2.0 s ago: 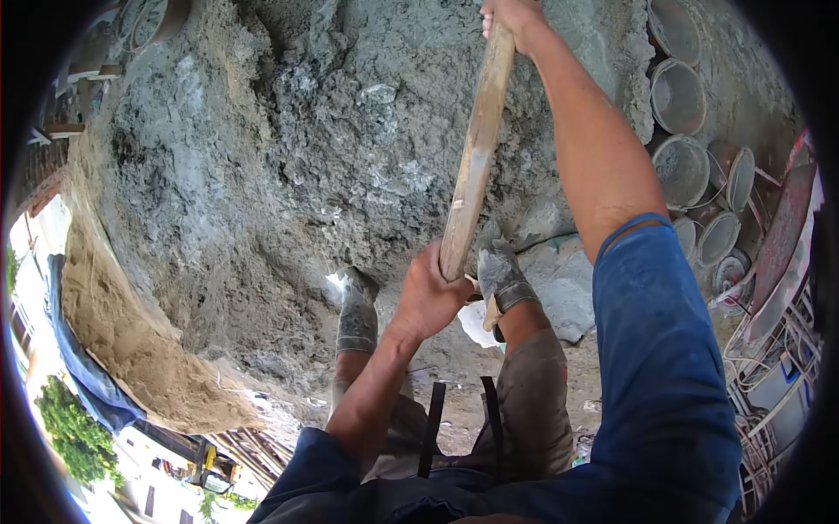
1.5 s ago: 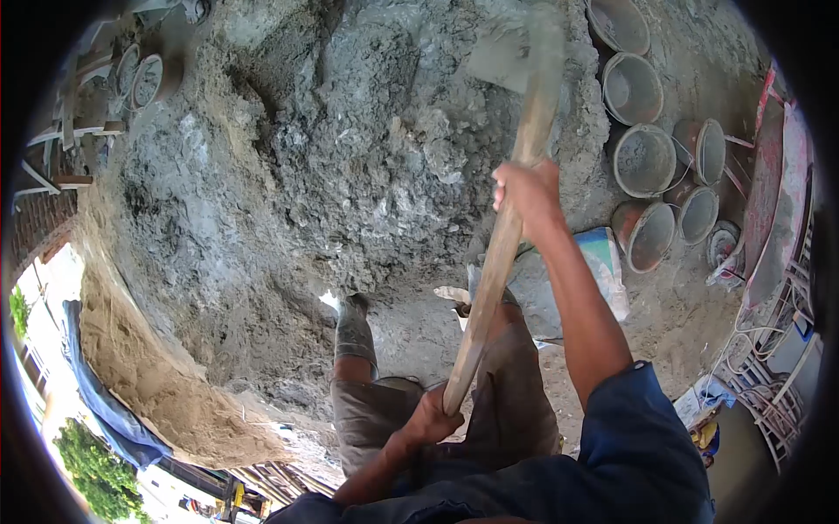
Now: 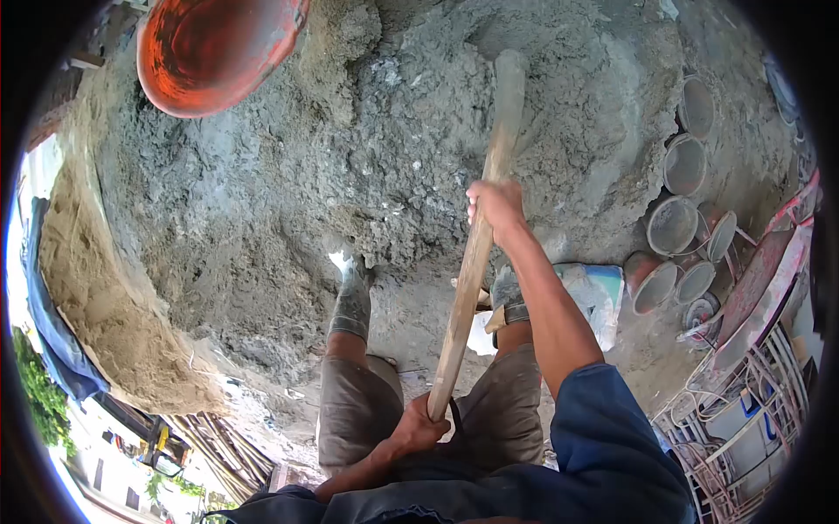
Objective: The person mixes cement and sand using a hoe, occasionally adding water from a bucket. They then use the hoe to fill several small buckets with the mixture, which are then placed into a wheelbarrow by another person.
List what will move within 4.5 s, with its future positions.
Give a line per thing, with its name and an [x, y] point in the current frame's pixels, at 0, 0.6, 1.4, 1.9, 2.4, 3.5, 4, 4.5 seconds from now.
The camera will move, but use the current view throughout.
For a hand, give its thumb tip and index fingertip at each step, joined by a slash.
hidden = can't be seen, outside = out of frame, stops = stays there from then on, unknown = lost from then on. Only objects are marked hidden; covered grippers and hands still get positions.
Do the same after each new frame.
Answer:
wooden-handled hoe: [492, 183] [508, 160] [528, 218] [617, 228] [426, 256] [454, 225] [571, 199] [456, 316]
left hand: [448, 422]/[441, 413] [540, 349]/[532, 343] [606, 389]/[604, 383] [536, 433]/[537, 413] [309, 374]/[309, 364] [438, 445]/[430, 428] [454, 323]/[453, 302] [298, 462]/[298, 452]
right hand: [471, 188]/[474, 193] [485, 136]/[486, 138] [486, 182]/[490, 183] [606, 184]/[607, 190] [425, 224]/[432, 226] [437, 202]/[440, 205] [589, 141]/[590, 146] [439, 297]/[444, 299]

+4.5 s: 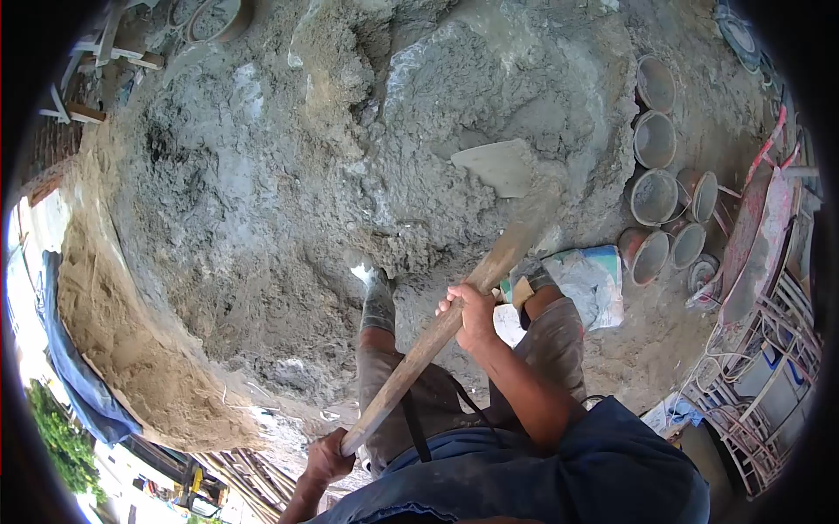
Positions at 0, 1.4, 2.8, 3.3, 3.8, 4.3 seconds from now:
wooden-handled hoe: [469, 295] [562, 156] [541, 137] [628, 214] [726, 296] [713, 308]
left hand: [351, 446]/[350, 437] [510, 263]/[507, 248] [498, 262]/[489, 248] [753, 341]/[706, 274] [770, 417]/[770, 372] [730, 363]/[721, 317]
right hand: [453, 279]/[457, 281] [565, 120]/[565, 122] [540, 95]/[539, 97] [563, 146]/[566, 151] [678, 243]/[679, 248] [697, 288]/[696, 290]

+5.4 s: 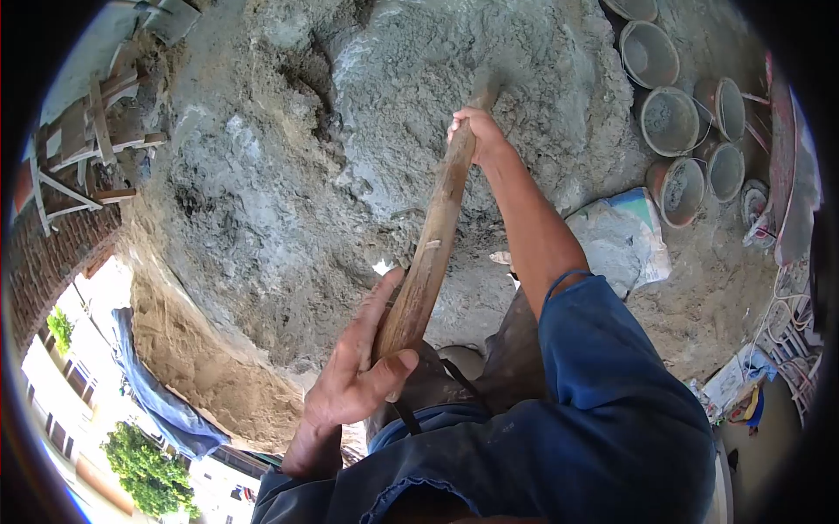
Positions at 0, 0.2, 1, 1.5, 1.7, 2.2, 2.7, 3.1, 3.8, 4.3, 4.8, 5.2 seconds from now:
wooden-handled hoe: [455, 170] [552, 168] [754, 262] [677, 253] [634, 198] [449, 205] [754, 201] [723, 182] [548, 124] [464, 197] [745, 201] [715, 180]
left hand: [412, 354]/[398, 280] [661, 474]/[617, 254] [769, 376]/[762, 289] [518, 272]/[526, 260] [481, 311]/[479, 292] [428, 380]/[412, 279] unknown
right hand: [454, 111]/[456, 115] [503, 95]/[508, 101] [742, 239]/[739, 239] [694, 233]/[696, 232] [646, 167]/[649, 167] [447, 131]/[452, 137] [670, 132]/[672, 140] [715, 154]/[714, 157] [544, 78]/[551, 77] [455, 130]/[461, 136] [690, 143]/[688, 145] [708, 150]/[708, 153]

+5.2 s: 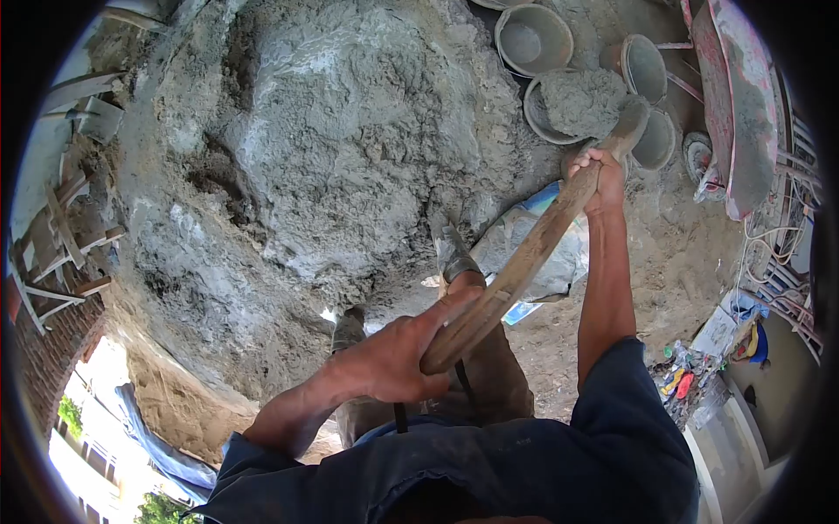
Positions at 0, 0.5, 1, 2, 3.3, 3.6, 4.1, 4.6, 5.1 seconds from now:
wooden-handled hoe: [577, 194] [512, 182] [298, 293] [516, 115] [371, 218] [325, 279] [481, 169] [506, 107] [432, 151]
left hand: [443, 377]/[468, 290] [408, 356]/[406, 334] [298, 433]/[277, 378] [413, 257]/[419, 234] [345, 357]/[341, 338] [306, 419]/[299, 387] unknown
right hand: [590, 143]/[591, 146] [503, 153]/[509, 151] [304, 232]/[307, 233] [524, 79]/[528, 79] [386, 150]/[390, 153] [339, 215]/[341, 219] [461, 105]/[462, 112] [519, 63]/[523, 64] [426, 103]/[432, 104]

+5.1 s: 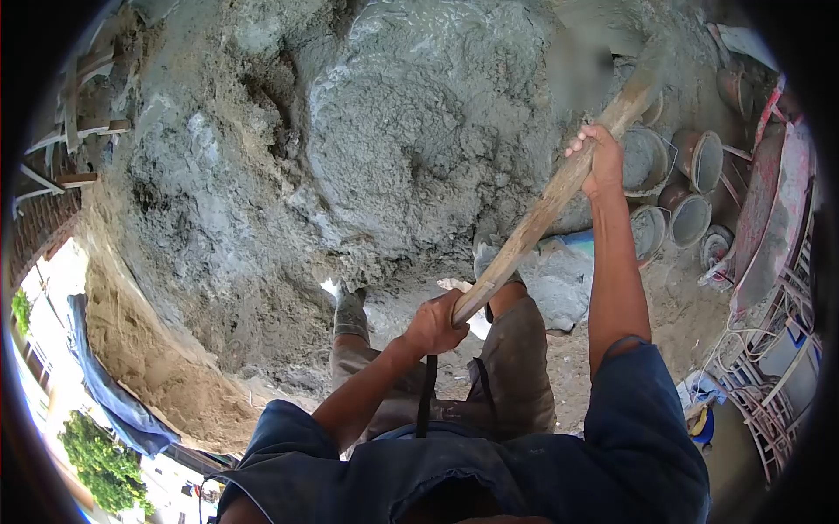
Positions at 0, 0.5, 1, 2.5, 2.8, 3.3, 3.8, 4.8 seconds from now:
wooden-handled hoe: [577, 170] [435, 249] [710, 154] [507, 263] [623, 201] [676, 137] [650, 162] [481, 227]
left hand: [467, 321]/[464, 296] [428, 490]/[433, 361] unknown
right hand: [584, 124]/[587, 126] [434, 175]/[439, 180] [650, 102]/[645, 107] [498, 165]/[505, 168] [572, 134]/[566, 140] [678, 83]/[678, 85] [659, 127]/[663, 129] [560, 242]/[555, 239]

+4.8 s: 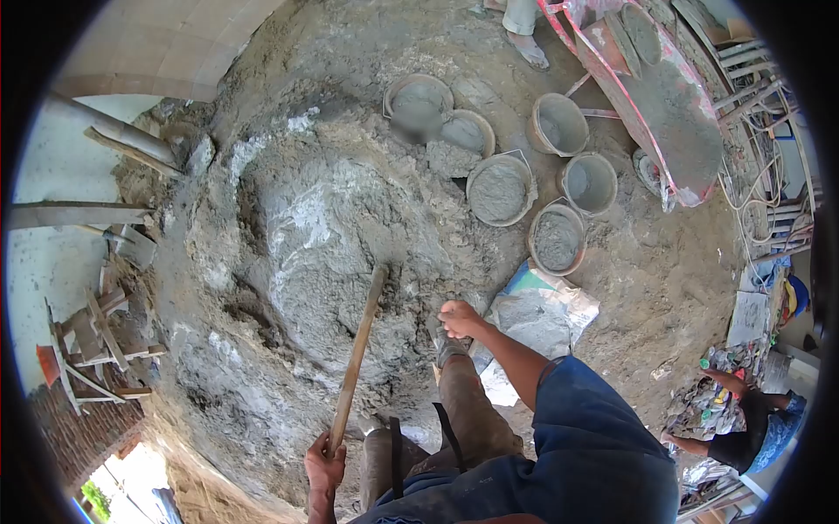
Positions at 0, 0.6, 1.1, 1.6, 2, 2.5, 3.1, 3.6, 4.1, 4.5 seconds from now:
wooden-handled hoe: [361, 341] [352, 394] [351, 430] [334, 427] [335, 435] [351, 426] [364, 417] [365, 411] [371, 416] [367, 406]
left hand: [343, 446]/[328, 432] [336, 440]/[329, 429] [339, 445]/[335, 433] [319, 442]/[316, 432] [319, 452]/[318, 442] [330, 443]/[328, 431] [336, 436]/[336, 426] [335, 434]/[333, 424] [338, 439]/[337, 430] [337, 427]/[334, 419]
right hand: [439, 312]/[441, 311] [461, 429]/[462, 422] [524, 497]/[529, 491] [499, 518]/[505, 509] [514, 518]/[517, 509] [511, 515]/[512, 510] [532, 493]/[533, 489] [539, 485]/[540, 479] [538, 487]/[539, 483] [534, 491]/[535, 487]

